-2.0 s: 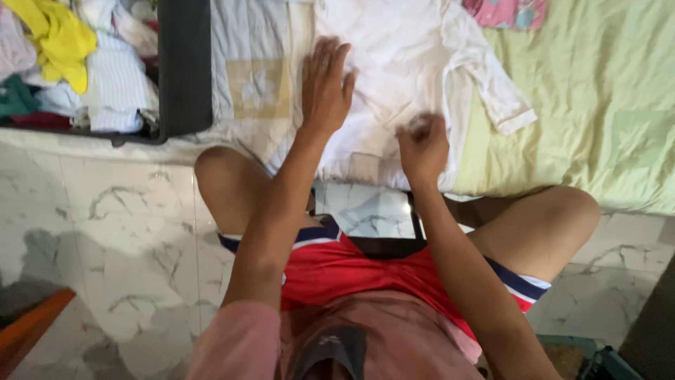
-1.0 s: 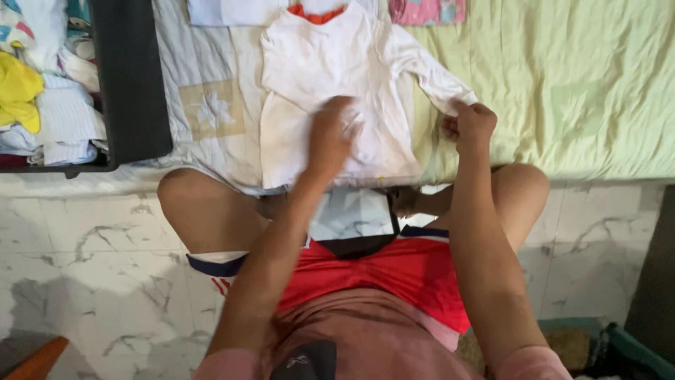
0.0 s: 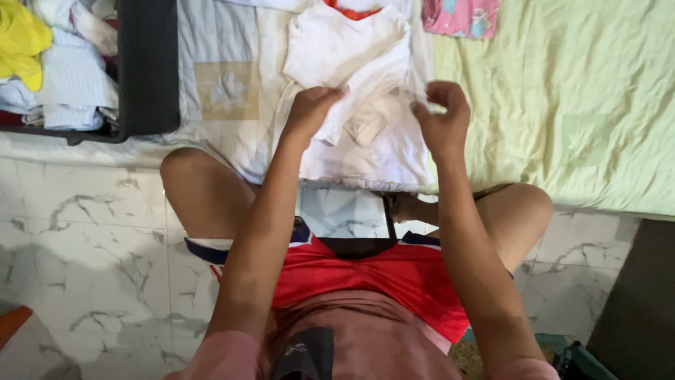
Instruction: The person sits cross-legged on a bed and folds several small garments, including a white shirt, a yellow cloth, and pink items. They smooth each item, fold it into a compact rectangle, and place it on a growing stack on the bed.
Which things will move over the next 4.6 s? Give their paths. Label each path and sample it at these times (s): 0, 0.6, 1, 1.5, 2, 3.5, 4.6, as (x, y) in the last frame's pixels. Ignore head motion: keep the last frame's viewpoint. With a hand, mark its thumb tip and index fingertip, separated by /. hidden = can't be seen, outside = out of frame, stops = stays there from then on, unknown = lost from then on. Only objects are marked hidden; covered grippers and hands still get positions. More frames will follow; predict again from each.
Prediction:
white long-sleeved shirt with orange collar: (356, 90) (355, 89) (355, 88) (354, 90) (355, 90) (345, 84) (356, 113)
left hand: (344, 90)/(342, 95) (338, 110)/(333, 86) (348, 100)/(346, 81) (323, 117)/(331, 108) (327, 113)/(316, 107) (376, 121)/(362, 91) (294, 157)/(260, 135)
right hand: (413, 105)/(429, 87) (425, 78)/(423, 65) (423, 91)/(415, 76) (410, 92)/(404, 63) (412, 94)/(396, 76) (382, 81)/(397, 47) (420, 179)/(433, 181)

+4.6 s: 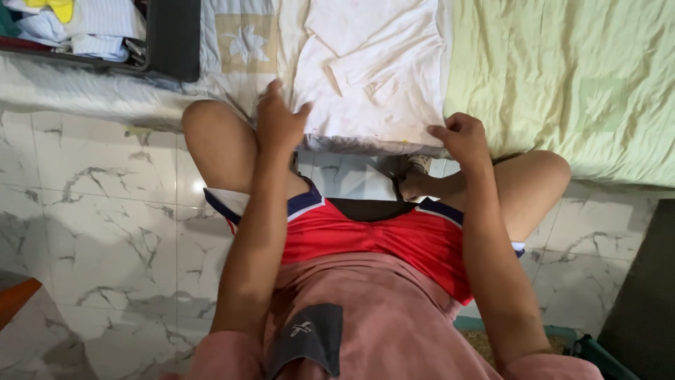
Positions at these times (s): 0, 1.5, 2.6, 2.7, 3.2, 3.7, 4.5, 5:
white long-sleeved shirt with orange collar: (374, 58) (371, 48) outside outside outside (361, 19) (391, 7) (354, 69)
left hand: (312, 103)/(281, 78) (292, 96)/(284, 91) (323, 10)/(299, 16) (330, 12)/(309, 14) (350, 13)/(349, 2) (351, 54)/outside (367, 35)/(369, 3) (326, 44)/(349, 46)
right hand: (432, 130)/(444, 132) (456, 120)/(453, 105) outside/(465, 11) (442, 10)/(453, 32) (411, 14)/(416, 1) (383, 35)/(405, 4) (377, 36)/outside (409, 11)/(411, 7)

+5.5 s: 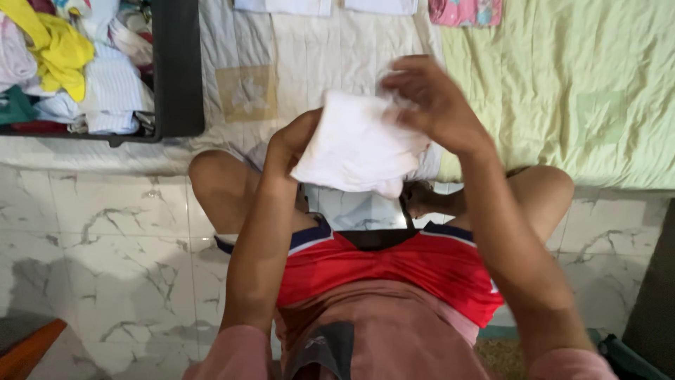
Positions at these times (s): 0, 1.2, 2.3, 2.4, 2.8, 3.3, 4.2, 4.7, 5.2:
white long-sleeved shirt with orange collar: (359, 142) (355, 94) (374, 127) (369, 78) outside outside outside stops
small yellow leggings: (58, 51) (58, 51) (58, 51) (58, 51) (58, 51) (58, 51) (58, 51) outside outside
left hand: (335, 109)/(353, 117) (327, 89)/(320, 74) (351, 116)/(349, 100) (335, 73)/(326, 53) outside outside (71, 57)/(11, 35) outside outside
right hand: (391, 111)/(399, 78) (406, 71)/(392, 72) (401, 105)/(400, 85) (432, 74)/(412, 74) (387, 96)/(386, 103) (386, 85)/(386, 95) (358, 122)/(354, 124) (370, 119)/(365, 122) (408, 133)/(391, 140)

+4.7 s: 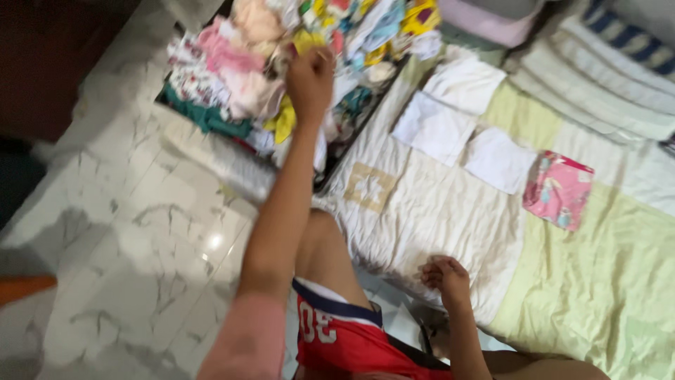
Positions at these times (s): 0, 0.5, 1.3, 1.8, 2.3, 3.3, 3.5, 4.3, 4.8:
small yellow leggings: (297, 74) (356, 78) (461, 228) (477, 250) (584, 225) (467, 257) (476, 275) (498, 304) (478, 291)
left hand: (330, 57)/(331, 56) (370, 90)/(366, 83) (429, 271)/(431, 266) (433, 231)/(440, 231) unknown
right hand: (442, 258)/(435, 257) (471, 287)/(452, 284) (455, 288)/(457, 279) (518, 287)/(530, 282) (638, 265)/(641, 261) (483, 288)/(471, 291) (485, 280)/(472, 275) (497, 273)/(491, 257) (462, 275)/(463, 251)

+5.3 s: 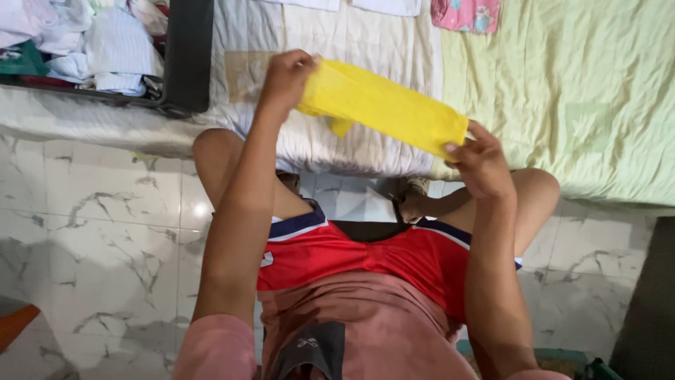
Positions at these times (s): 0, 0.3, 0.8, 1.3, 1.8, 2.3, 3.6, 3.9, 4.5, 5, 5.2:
small yellow leggings: (378, 106) (377, 99) (367, 102) (427, 143) (393, 131) (401, 135) (436, 114) (445, 121) (467, 122) (366, 97) (386, 81)
left hand: (320, 64)/(316, 76) (325, 57)/(323, 67) (333, 73)/(343, 68) (418, 180)/(431, 168) (394, 106)/(406, 95) (396, 111)/(385, 123) (454, 190)/(470, 177) (444, 183)/(437, 173) (455, 224)/(441, 221) (315, 29)/(311, 53) (313, 26)/(311, 38)
right hand: (449, 148)/(452, 128) (473, 130)/(485, 127) (425, 144)/(424, 139) (388, 114)/(368, 100) (409, 150)/(408, 156) (431, 113)/(434, 102) (442, 105)/(429, 91) (456, 84)/(445, 69) (438, 99)/(436, 80) (416, 143)/(415, 131) (478, 121)/(486, 118)

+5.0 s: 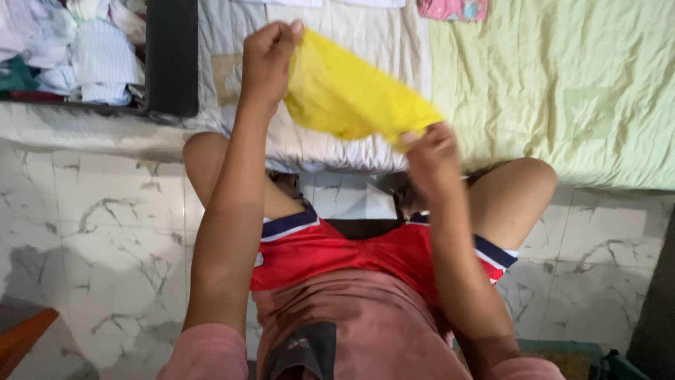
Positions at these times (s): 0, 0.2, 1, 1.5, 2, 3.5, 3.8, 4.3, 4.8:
small yellow leggings: (353, 93) (372, 75) (340, 99) (382, 112) (380, 130) (360, 147) (369, 152) (368, 144) (387, 135)
left hand: (297, 27)/(295, 52) (295, 25)/(295, 37) (277, 49)/(296, 50) (358, 122)/(358, 109) (378, 128)/(373, 119) (342, 128)/(338, 126) (348, 133)/(352, 129) (357, 123)/(368, 124) (354, 117)/(348, 130)
right hand: (406, 137)/(405, 125) (470, 112)/(478, 107) (471, 123)/(471, 120) (359, 118)/(362, 118) (398, 122)/(404, 109) (374, 149)/(369, 135) (386, 144)/(384, 131) (386, 152)/(378, 130) (394, 139)/(389, 112)

